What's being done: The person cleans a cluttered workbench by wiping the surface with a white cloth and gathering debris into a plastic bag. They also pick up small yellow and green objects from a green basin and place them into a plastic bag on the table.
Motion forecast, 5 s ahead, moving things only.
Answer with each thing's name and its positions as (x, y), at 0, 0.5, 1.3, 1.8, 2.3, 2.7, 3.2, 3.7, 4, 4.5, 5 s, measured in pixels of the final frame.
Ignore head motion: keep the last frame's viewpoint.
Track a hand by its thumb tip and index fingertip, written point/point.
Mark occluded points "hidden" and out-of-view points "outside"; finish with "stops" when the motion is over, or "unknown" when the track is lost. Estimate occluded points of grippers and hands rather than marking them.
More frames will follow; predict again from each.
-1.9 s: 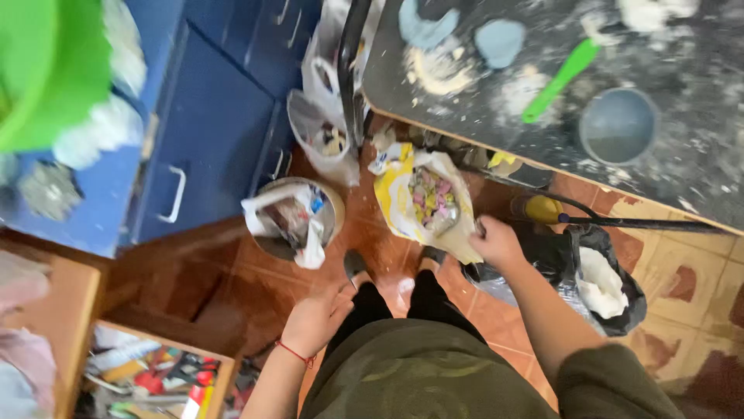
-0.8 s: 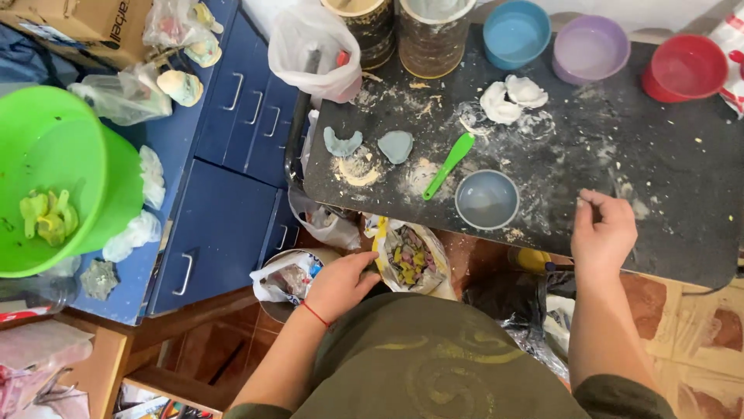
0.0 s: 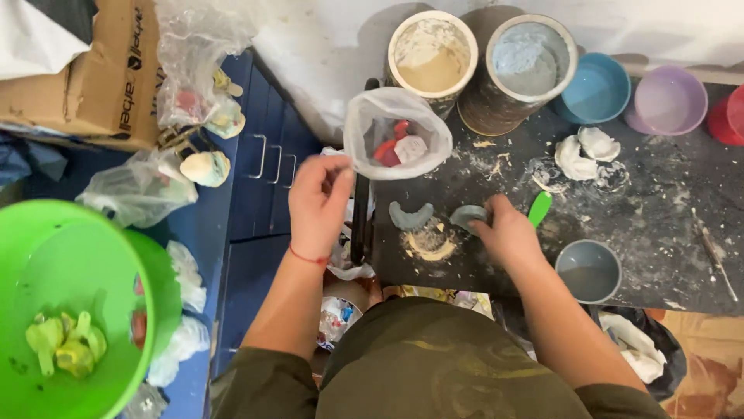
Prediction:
thin metal plaster knife: (713, 250) (713, 250) (713, 250) (713, 250) (713, 250) (713, 250) (715, 235) outside stops
rounded blue dental cast: (470, 218) (475, 220) (457, 173) (445, 169) stops
container lined with white plastic bag: (396, 134) (407, 156) (385, 120) (387, 119) (373, 132) stops
white U-shaped dental impression tray: (574, 159) (574, 159) (574, 159) (574, 159) (574, 159) (574, 159) (574, 159) (574, 159) (568, 162) (537, 313) (484, 331)
white dental impression tray with handle: (599, 144) (599, 144) (599, 144) (599, 144) (599, 144) (599, 144) (599, 144) (599, 144) (591, 141) (691, 315) (589, 329)
left hand: (348, 172)/(348, 161) (391, 186)/(389, 152) (366, 140)/(333, 103) (364, 144)/(342, 108) (371, 223)/(370, 203) (403, 252)/(409, 242) (475, 278)/(477, 266) (575, 193)/(573, 127) (572, 187)/(568, 132) (574, 358)/(532, 286) (501, 314)/(492, 338)
right hand: (475, 227)/(490, 214) (486, 221)/(496, 209) (465, 173)/(472, 161) (456, 163)/(460, 153) (476, 191)/(468, 185) (503, 267)/(489, 244) (720, 262)/(723, 246) (618, 163)/(617, 146) (595, 156)/(592, 147) (712, 314)/(693, 300) (606, 324)/(586, 321)

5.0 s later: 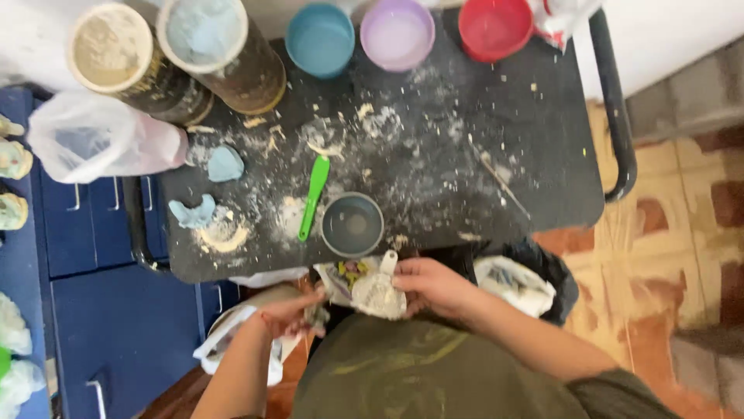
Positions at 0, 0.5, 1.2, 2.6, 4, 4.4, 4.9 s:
green plastic spatula: (313, 197) (313, 197) (313, 197) (313, 197) (313, 197) (313, 197) (284, 242)
gray mixing bowl: (351, 225) (351, 225) (351, 225) (351, 225) (351, 225) (352, 228) (485, 173)
thin metal plaster knife: (498, 177) (498, 177) (498, 177) (407, 201) (348, 188) stops
white U-shaped dental impression tray: (314, 315) (332, 178) (377, 109) hidden (378, 122) stops
white dental impression tray with handle: (379, 292) (427, 134) (425, 112) stops
left hand: (324, 295)/(327, 320) (352, 213)/(330, 151) (407, 171)/(438, 152) (393, 170)/(402, 172) (323, 351)/(319, 318) (307, 274)/(302, 258) (319, 223)/(319, 204)
right hand: (392, 283)/(385, 284) (434, 144)/(438, 137) (516, 107)/(563, 73) (420, 255)/(418, 207) (290, 363)/(282, 323) (344, 264)/(341, 247) (464, 202)/(470, 191)

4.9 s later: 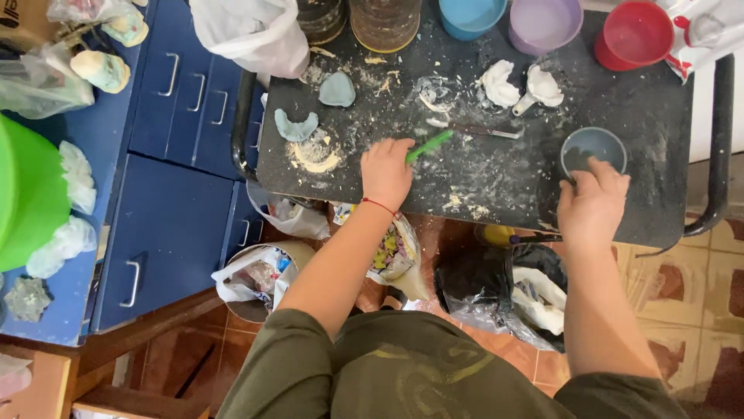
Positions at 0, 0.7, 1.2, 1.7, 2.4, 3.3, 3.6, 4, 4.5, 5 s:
green plastic spatula: (427, 147) (261, 125) (248, 107) (248, 131) (221, 195) (220, 233) (235, 233) (278, 232) (437, 156) (440, 157)
thin metal plaster knife: (474, 129) (474, 129) (474, 129) (474, 129) (474, 129) (474, 129) (474, 129) (474, 129) (492, 144) (332, 179)
left hand: (406, 165)/(412, 147) (277, 188)/(272, 183) (266, 176)/(260, 171) (257, 184)/(253, 183) (236, 232)/(229, 232) (223, 260)/(217, 260) (235, 255)/(229, 256) (268, 252)/(262, 250) (420, 175)/(424, 178) (244, 119)/(238, 115)
right hand: (562, 180)/(575, 169) (425, 85)/(427, 57) (379, 110)/(378, 67) (368, 112)/(361, 66) (320, 192)/(299, 159) (335, 184)/(313, 143) (350, 233)/(320, 194) (409, 213)/(413, 209) (505, 168)/(506, 155) (362, 194)/(355, 176)

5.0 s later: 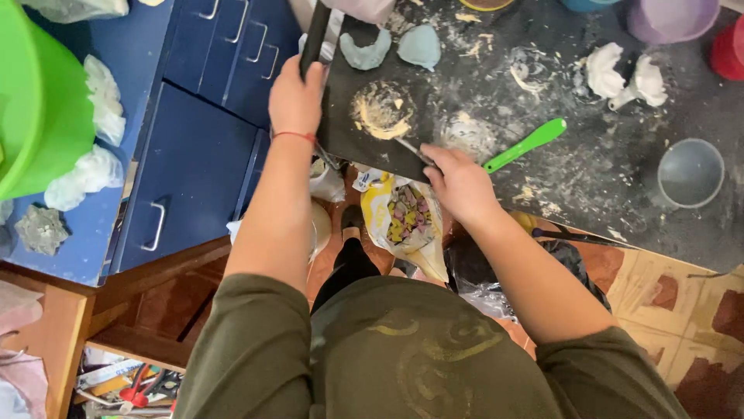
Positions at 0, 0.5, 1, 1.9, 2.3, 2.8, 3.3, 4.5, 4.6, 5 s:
thin metal plaster knife: (418, 154) (414, 143) (420, 127) (390, 114) (386, 121) (374, 104) (394, 107) (390, 92) (406, 100) (514, 119)
left hand: (312, 64)/(302, 57) (309, 56)/(318, 67) (311, 57)/(317, 64) (309, 56)/(312, 58) (310, 56)/(313, 60) (307, 55)/(313, 59) (310, 54)/(312, 58) (308, 55)/(318, 72) (309, 56)/(315, 66) (314, 59)/(304, 55)
right hand: (432, 171)/(426, 150) (432, 157)/(418, 145) (435, 143)/(423, 132) (417, 131)/(395, 123) (413, 136)/(387, 119) (407, 122)/(382, 108) (413, 126)/(400, 126) (421, 115)/(399, 99) (422, 114)/(412, 102) (427, 129)/(435, 96)

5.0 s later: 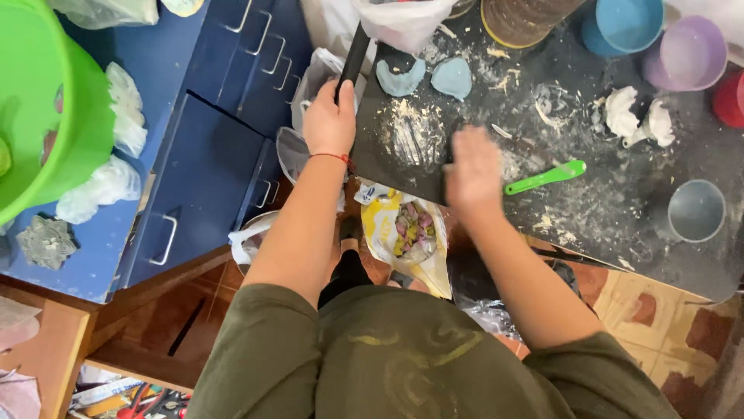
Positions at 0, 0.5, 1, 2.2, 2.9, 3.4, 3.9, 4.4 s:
U-shaped blue dental cast: (400, 81) (410, 85) (372, 55) (441, 38) (410, 90) (419, 98) (415, 106) (439, 124)
left hand: (349, 86)/(336, 80) (395, 83)/(388, 84) (357, 79)/(357, 63) (418, 53)/(422, 41) (389, 105)/(392, 91) (394, 115)/(400, 102) (394, 122)/(398, 110) (419, 146)/(423, 125)
right hand: (454, 159)/(464, 128) (389, 143)/(425, 92) (372, 123)/(398, 58) (409, 146)/(424, 89) (444, 248)/(417, 220) (450, 100)/(426, 90) (458, 227)/(432, 229) (453, 236)/(445, 239)

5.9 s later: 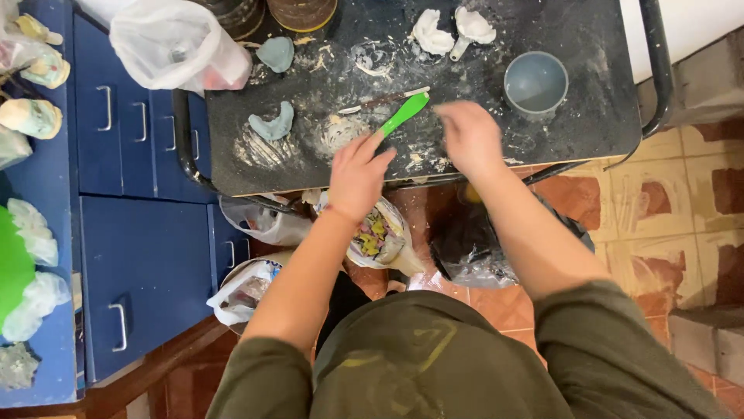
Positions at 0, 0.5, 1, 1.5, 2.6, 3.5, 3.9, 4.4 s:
green plastic spatula: (399, 116) (375, 112) (319, 106) stops
thin metal plaster knife: (381, 101) (391, 68) (446, 173) (447, 161) (503, 120) stops
left hand: (381, 165)/(391, 155) (360, 143)/(360, 142) (242, 157)/(224, 138) (183, 146)/(182, 146) (188, 141)/(182, 141) (372, 238)/(372, 225) (334, 265)/(326, 228) (331, 243)/(340, 226)
right hand: (443, 119)/(433, 110) (399, 86)/(405, 79) (460, 182)/(457, 177) (454, 167)/(456, 168) (362, 197)/(350, 141) (347, 225)/(350, 231) (351, 227)/(346, 230) (321, 311)/(289, 278)

